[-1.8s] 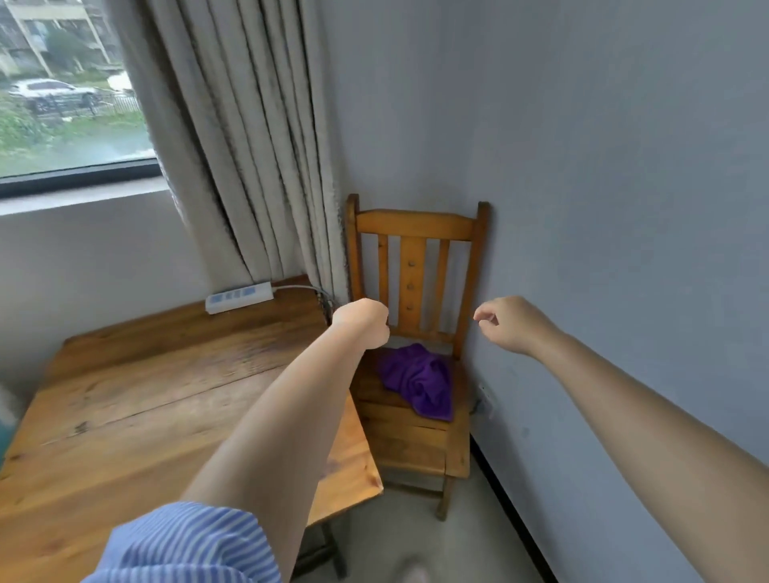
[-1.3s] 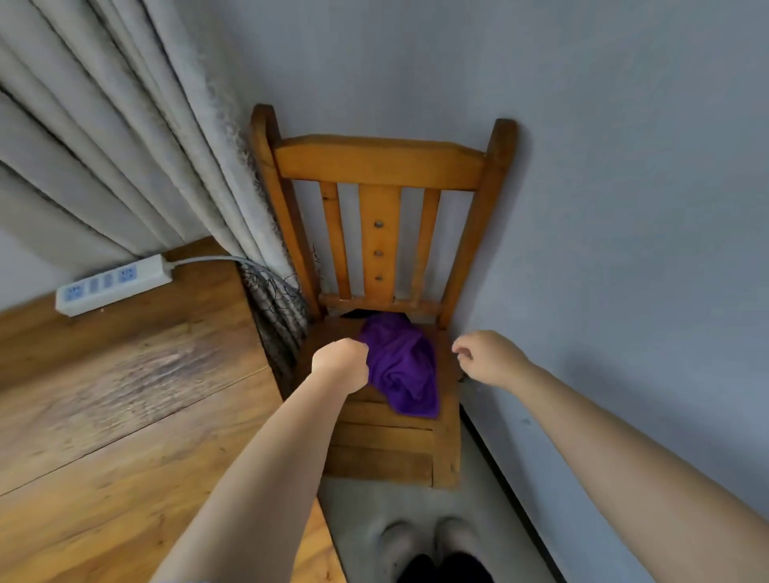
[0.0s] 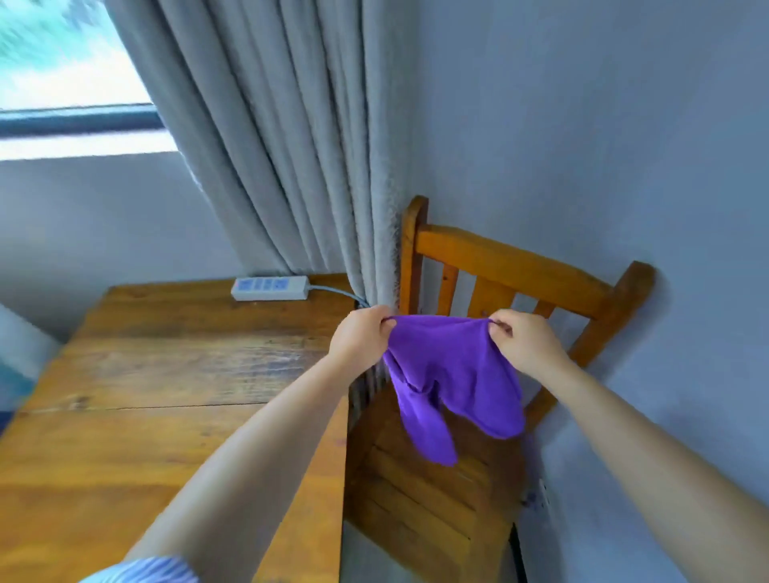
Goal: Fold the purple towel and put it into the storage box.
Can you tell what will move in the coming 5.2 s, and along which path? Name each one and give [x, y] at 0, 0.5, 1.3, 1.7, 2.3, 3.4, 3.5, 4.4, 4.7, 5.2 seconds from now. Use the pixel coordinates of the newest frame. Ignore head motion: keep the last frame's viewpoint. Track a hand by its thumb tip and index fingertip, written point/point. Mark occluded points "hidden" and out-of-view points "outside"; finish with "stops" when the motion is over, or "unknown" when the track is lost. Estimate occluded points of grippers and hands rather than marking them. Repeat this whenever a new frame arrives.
purple towel: [451, 370] [104, 253] [48, 517] [89, 516] [102, 506] [132, 507] [122, 504] [137, 510] [132, 511] outside
left hand: [389, 316]/[388, 319] outside outside/[19, 554] outside [23, 561]/[36, 550] [17, 529]/[32, 525] outside outside/[6, 550] outside outside
right hand: [490, 321]/[485, 323] [136, 106]/[145, 129] [90, 538]/[110, 535] [124, 538]/[133, 540] [132, 453]/[136, 453] [212, 468]/[204, 469] [225, 446]/[218, 449] [254, 453]/[237, 465] [231, 449]/[228, 460] [118, 216]/[135, 220]

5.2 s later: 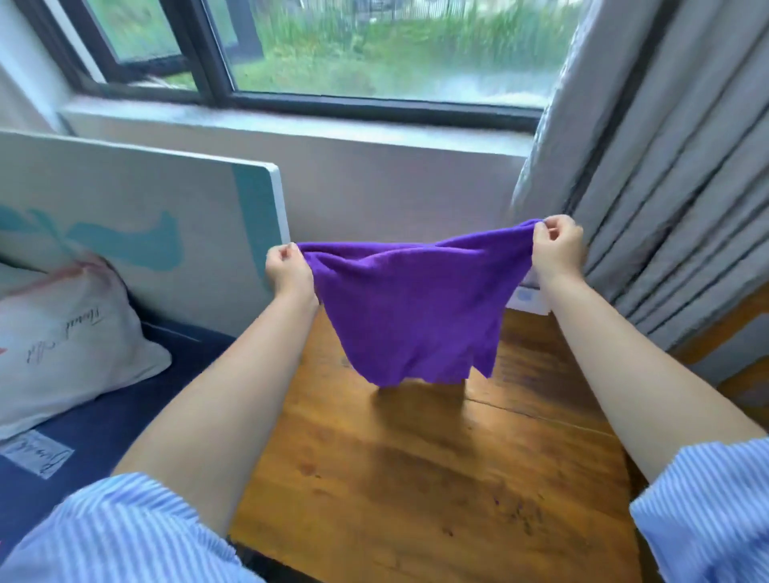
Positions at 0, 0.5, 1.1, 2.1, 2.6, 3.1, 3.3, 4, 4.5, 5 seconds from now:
purple towel: [415, 303] [405, 330] [392, 445] [397, 469] [404, 443] [409, 439] [407, 442] [397, 456] [395, 463] [397, 471]
left hand: [292, 247]/[299, 251] [312, 330]/[298, 337] [273, 498]/[272, 502] [341, 380]/[347, 376] [369, 361]/[364, 368] [387, 363]/[384, 364] [377, 360]/[373, 360] [342, 359]/[334, 361] [330, 357]/[321, 364] [331, 351]/[332, 349]
right hand: [542, 224]/[538, 227] [502, 315]/[500, 332] [499, 566]/[503, 557] [471, 414]/[468, 407] [471, 386]/[470, 389] [476, 386]/[473, 389] [484, 385]/[485, 389] [496, 394]/[494, 396] [500, 394]/[507, 398] [506, 387]/[507, 396]

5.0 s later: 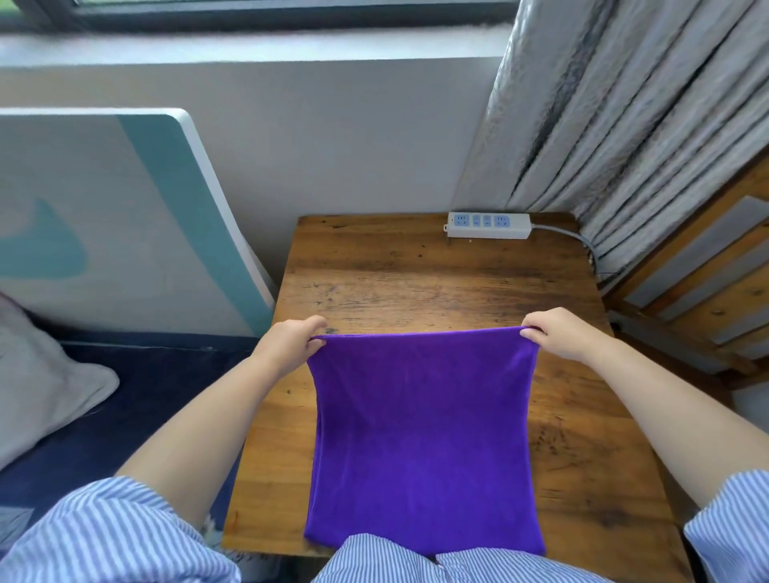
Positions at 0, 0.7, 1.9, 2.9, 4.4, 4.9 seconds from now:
purple towel: [424, 439] [414, 201] [393, 296] [402, 374] [406, 381] [406, 407]
left hand: [323, 335]/[322, 331] [251, 162]/[255, 175] [286, 339]/[290, 343] [331, 441]/[318, 437] [315, 303]/[314, 304] [301, 391]/[297, 388]
right hand: [521, 329]/[521, 336] [574, 137]/[567, 152] [498, 328]/[495, 332] [474, 411]/[486, 404] [471, 288]/[467, 288] [518, 383]/[508, 382]

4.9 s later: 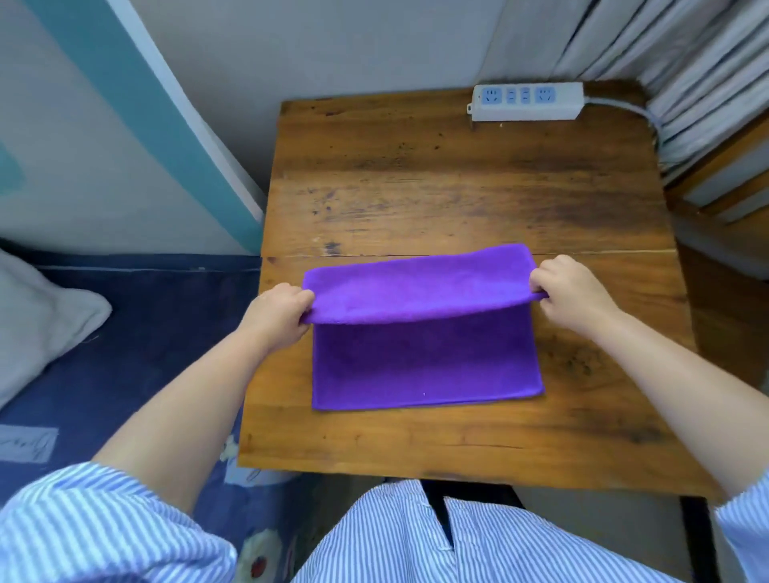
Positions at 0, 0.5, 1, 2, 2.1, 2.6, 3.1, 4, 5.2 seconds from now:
purple towel: [423, 327] [422, 338] [422, 339] [426, 350] [426, 350] [426, 350] [426, 350] [421, 354] [395, 349]
left hand: [303, 314]/[298, 311] [316, 383]/[321, 374] [317, 401]/[328, 385] [376, 327]/[369, 310] [368, 322]/[358, 303] [366, 319]/[346, 297] [364, 320]/[356, 291] [516, 292]/[527, 281] [329, 310]/[327, 314]
right hand: [557, 299]/[546, 298] [571, 395]/[554, 382] [571, 410]/[550, 394] [415, 323]/[419, 304] [439, 311]/[447, 290] [487, 293]/[506, 266] [504, 312]/[530, 279] [525, 375]/[547, 362] [374, 421]/[374, 418]

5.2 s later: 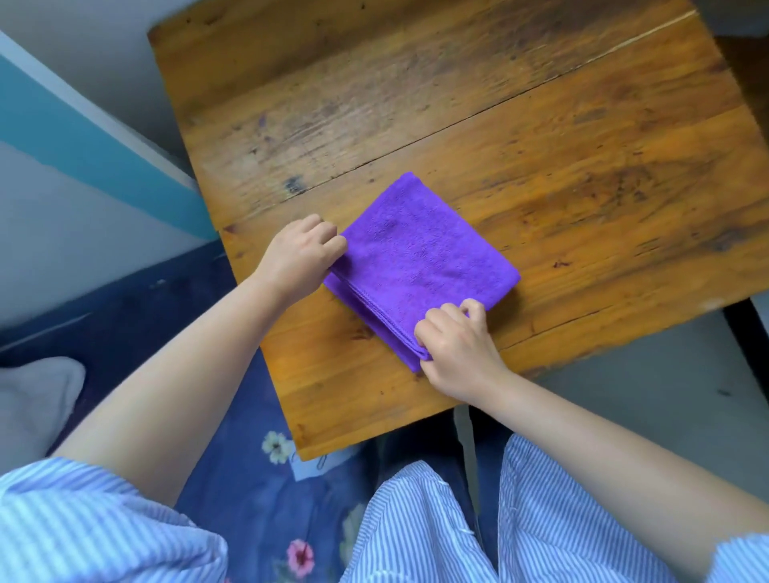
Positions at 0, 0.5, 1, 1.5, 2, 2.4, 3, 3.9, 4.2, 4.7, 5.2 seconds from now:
purple towel: [418, 267] [405, 274] [405, 274] [405, 274] [405, 274] [436, 290] outside hidden hidden hidden outside
left hand: [325, 253]/[324, 259] [307, 288]/[316, 278] [403, 312]/[365, 287] [423, 323]/[406, 306] [447, 360]/[431, 346] [497, 388]/[458, 365] outside unknown
right hand: [433, 350]/[431, 348] [454, 304]/[433, 296] [397, 252]/[386, 227] [480, 275]/[453, 258] [489, 287]/[482, 292] [525, 312]/[503, 319] outside unknown

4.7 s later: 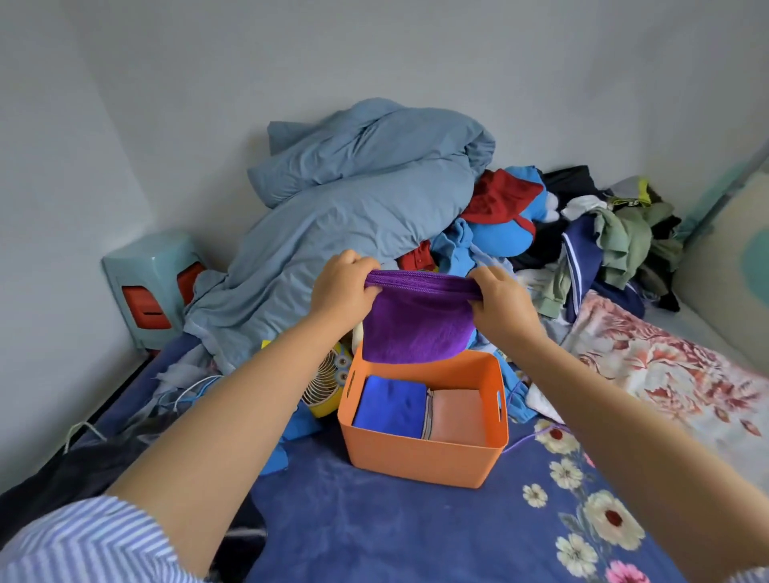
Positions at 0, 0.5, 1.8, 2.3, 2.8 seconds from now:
purple towel: [418, 316] [441, 360] [451, 415] stops
left hand: [376, 282]/[373, 269] [412, 329]/[412, 323] [435, 415]/[431, 403] [432, 392]/[429, 383] [420, 409]/[417, 409]
right hand: [479, 298]/[471, 281] [473, 341]/[479, 338] [456, 413]/[465, 413] [456, 402]/[466, 397] [468, 421]/[467, 425]

